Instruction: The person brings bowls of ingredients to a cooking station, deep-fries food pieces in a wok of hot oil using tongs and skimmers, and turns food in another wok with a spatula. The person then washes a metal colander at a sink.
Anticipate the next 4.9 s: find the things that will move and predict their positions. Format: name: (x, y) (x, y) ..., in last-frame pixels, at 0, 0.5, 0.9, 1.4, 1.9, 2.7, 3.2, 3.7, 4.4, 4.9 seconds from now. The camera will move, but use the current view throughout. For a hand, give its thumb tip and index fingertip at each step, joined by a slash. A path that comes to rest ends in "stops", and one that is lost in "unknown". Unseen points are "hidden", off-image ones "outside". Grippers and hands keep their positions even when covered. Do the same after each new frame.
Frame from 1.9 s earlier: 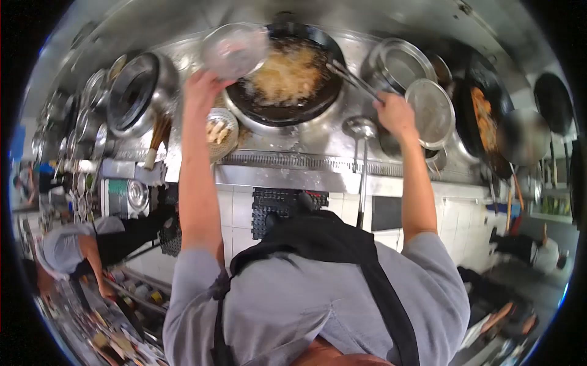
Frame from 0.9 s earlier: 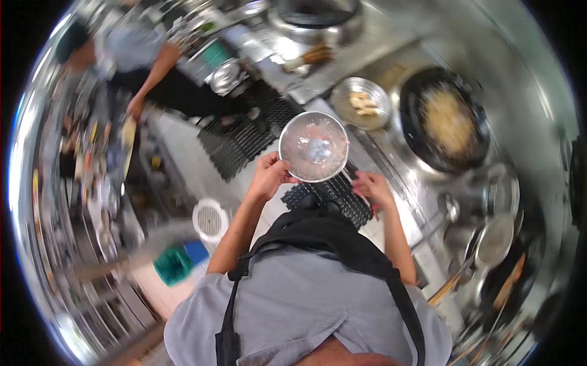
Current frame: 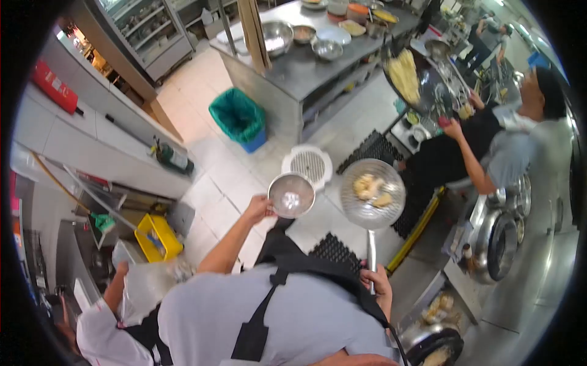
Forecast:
steel mixing bowl: (292, 195) (240, 164) (267, 110) (297, 64) (296, 64) (296, 64) (296, 64) (296, 64) hidden hidden
perforated metal skimmer: (372, 194) (280, 26) (311, 29) (358, 167) (343, 178) (339, 202) (367, 250) (438, 308) stops
small empty steel bowl: (327, 49) (327, 49) (327, 49) (327, 49) (321, 37) (299, 64) (299, 64) (299, 64) hidden hidden
steel bowl with orange fish pieces: (304, 34) (304, 34) (304, 34) (304, 34) (304, 34) (302, 30) (316, 12) (371, 142) (401, 340) (395, 344)
left hand: (274, 201)/(276, 200) (223, 173)/(225, 172) (250, 117)/(249, 118) (302, 53)/(300, 50) (323, 45)/(323, 45) (309, 36)/(309, 37) (315, 20)/(319, 15) (334, 152)/(339, 148) (391, 340)/(390, 340) (385, 345)/(389, 347)
right hand: (365, 272)/(364, 264) (284, 69)/(287, 69) (308, 77)/(314, 75) (346, 207)/(351, 202) (306, 197)/(310, 197) (295, 213)/(297, 215) (319, 253)/(321, 253) (424, 308)/(420, 308) (274, 324)/(273, 323) (271, 323)/(269, 321)

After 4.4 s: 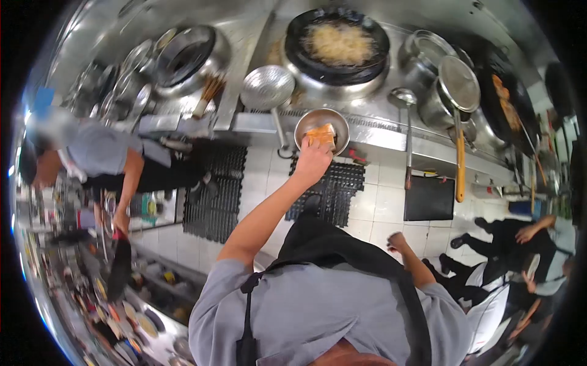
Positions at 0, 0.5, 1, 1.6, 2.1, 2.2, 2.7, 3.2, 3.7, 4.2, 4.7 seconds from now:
steel bowl with orange fish pieces: (322, 133) (334, 125) stops
left hand: (324, 158)/(325, 157) (337, 149)/(337, 142) (375, 189)/(374, 183) (363, 168)/(366, 159) (364, 171)/(368, 155) (363, 171)/(368, 154) (362, 172)/(366, 156) (363, 172)/(368, 156) (359, 217)/(364, 212) (473, 208)/(470, 205) (483, 182)/(481, 184)
right hand: (386, 239)/(386, 242) (382, 259)/(382, 257) (406, 235)/(407, 233) (399, 250)/(399, 249) (397, 241)/(395, 240) (403, 236)/(400, 235) (402, 248)/(401, 250) (450, 235)/(446, 238) (535, 204)/(535, 203) (547, 178)/(549, 174) (538, 173)/(539, 167)

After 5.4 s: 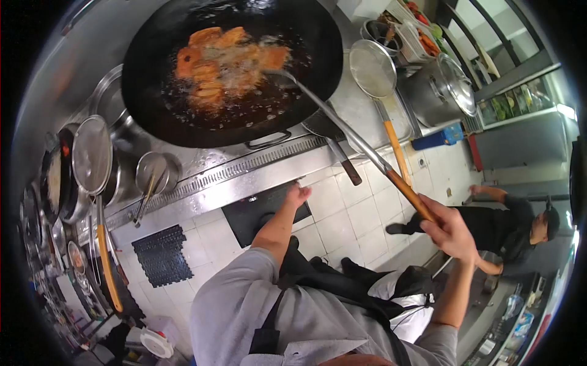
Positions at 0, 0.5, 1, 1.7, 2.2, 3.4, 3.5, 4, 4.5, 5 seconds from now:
long wok spatula with wooden handle: (353, 137) (305, 107) (301, 101) (262, 103) (241, 58) (253, 63) (257, 67) (224, 34) (304, 84) (305, 162)
left hand: (298, 182)/(302, 183) (219, 277)/(218, 275) (238, 308)/(238, 307) (202, 311)/(202, 307) (213, 323)/(215, 321) (212, 310)/(212, 305) (219, 312)/(220, 309) (218, 314)/(218, 313) (225, 315)/(221, 316) (202, 300)/(204, 300)
right hand: (425, 225)/(424, 197) (375, 163)/(365, 144) (369, 176)/(362, 150) (302, 210)/(300, 182) (251, 112)/(249, 112) (288, 118)/(285, 113) (307, 126)/(302, 115) (265, 89)/(260, 64) (369, 161)/(363, 133) (380, 254)/(371, 251)

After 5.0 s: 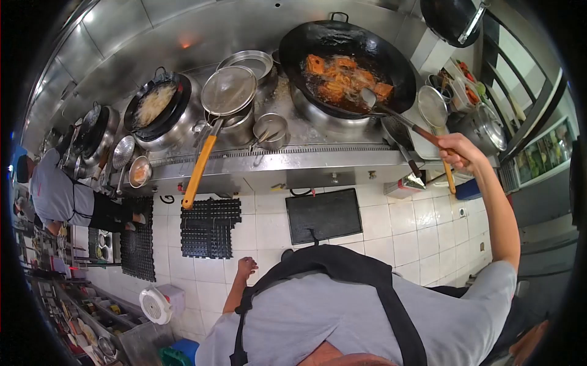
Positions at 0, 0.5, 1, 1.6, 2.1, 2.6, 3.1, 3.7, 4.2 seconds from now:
long wok spatula with wooden handle: (402, 119) (376, 91) (383, 94) (418, 97) (422, 115) (397, 99) (351, 79) (432, 119) (407, 98)
left hand: (253, 258)/(255, 259) (265, 270)/(265, 271) (261, 283)/(261, 282) (258, 276)/(258, 276) (260, 270)/(261, 270) (261, 265)/(262, 263) (262, 279)/(261, 278) (258, 269)/(258, 272) (266, 260)/(266, 258)
right hand: (442, 140)/(438, 145) (376, 89)/(375, 94) (403, 104)/(405, 105) (450, 136)/(443, 119) (459, 158)/(453, 141) (426, 134)/(421, 120) (379, 102)/(371, 91) (467, 164)/(464, 148) (424, 134)/(422, 123)

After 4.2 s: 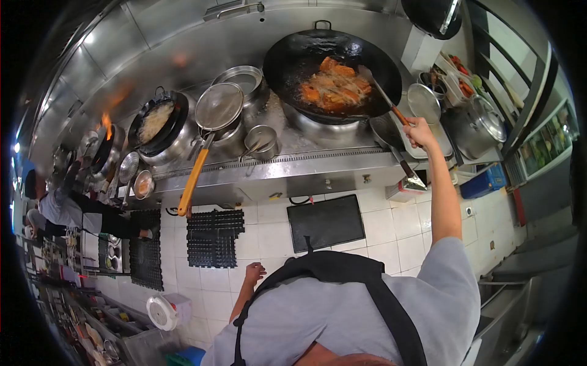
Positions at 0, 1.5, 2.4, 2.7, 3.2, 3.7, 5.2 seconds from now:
long wok spatula with wooden handle: (385, 97) (339, 82) (383, 102) (397, 99) (387, 111) (397, 103) (176, 129)
left hand: (262, 266)/(263, 264) (263, 291)/(262, 290) (270, 290)/(270, 289) (271, 286)/(270, 286) (273, 280)/(270, 280) (269, 286)/(268, 288) (225, 304)/(226, 303)
right hand: (406, 131)/(404, 121) (355, 106)/(353, 104) (407, 131)/(403, 124) (429, 137)/(425, 124) (419, 148)/(416, 136) (415, 143)/(414, 132) (200, 148)/(201, 146)

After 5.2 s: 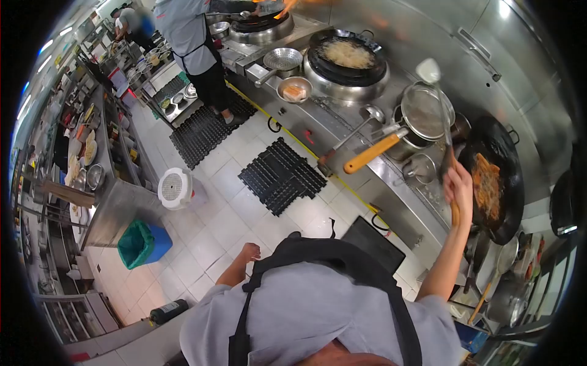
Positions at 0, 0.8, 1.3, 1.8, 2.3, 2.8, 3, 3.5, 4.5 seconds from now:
long wok spatula with wooden handle: (446, 128) (354, 68) (341, 56) (330, 51) (322, 46) (335, 38) (334, 45) (349, 61) (430, 143)
left hand: (259, 249)/(261, 249) (236, 250)/(237, 250) (216, 188)/(218, 187) (219, 183)/(221, 182) (212, 145)/(214, 146) (269, 140)/(269, 140) (298, 140)/(306, 133) (305, 150)/(315, 142) (269, 159)/(274, 158)
right hand: (451, 169)/(449, 165) (355, 68)/(359, 72) (349, 68)/(348, 70) (332, 76)/(333, 75) (324, 68)/(326, 67) (336, 54)/(340, 53) (335, 65)/(341, 61) (341, 96)/(353, 86) (390, 173)/(406, 176)

